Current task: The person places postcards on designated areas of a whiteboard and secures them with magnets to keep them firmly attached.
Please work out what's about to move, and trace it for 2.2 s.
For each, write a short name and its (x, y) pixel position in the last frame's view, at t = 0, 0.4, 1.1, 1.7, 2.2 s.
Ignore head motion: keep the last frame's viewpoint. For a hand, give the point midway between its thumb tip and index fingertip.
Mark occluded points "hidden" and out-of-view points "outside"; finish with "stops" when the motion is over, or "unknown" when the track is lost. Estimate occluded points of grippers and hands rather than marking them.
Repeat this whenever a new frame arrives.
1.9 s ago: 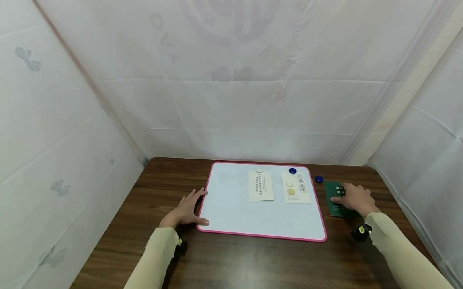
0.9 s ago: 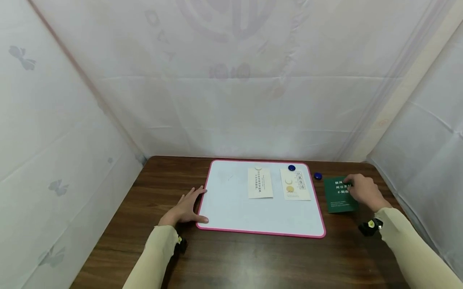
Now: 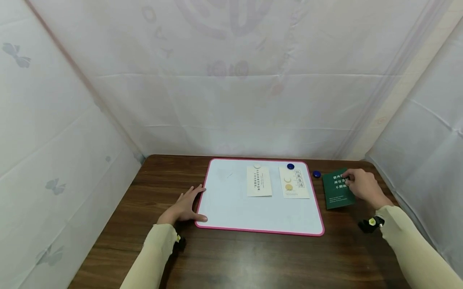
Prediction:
dark green postcard: (339, 189) (337, 187) (332, 183) (327, 181) (319, 178)
right hand: (341, 179) (339, 177) (333, 173) (329, 171) (321, 169)

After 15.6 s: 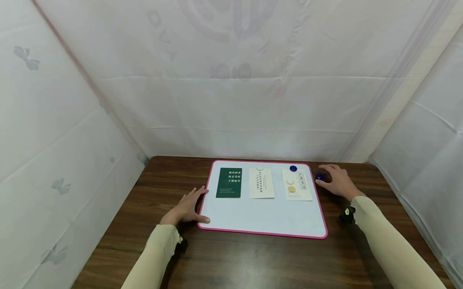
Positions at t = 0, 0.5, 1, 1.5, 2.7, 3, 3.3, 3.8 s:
round blue magnet: (320, 177) (320, 177) (320, 177) (320, 176) (320, 176) (319, 174) (317, 172) (307, 169)
right hand: (313, 174) (315, 176) (315, 177) (316, 177) (316, 176) (315, 175) (313, 173) (304, 171)

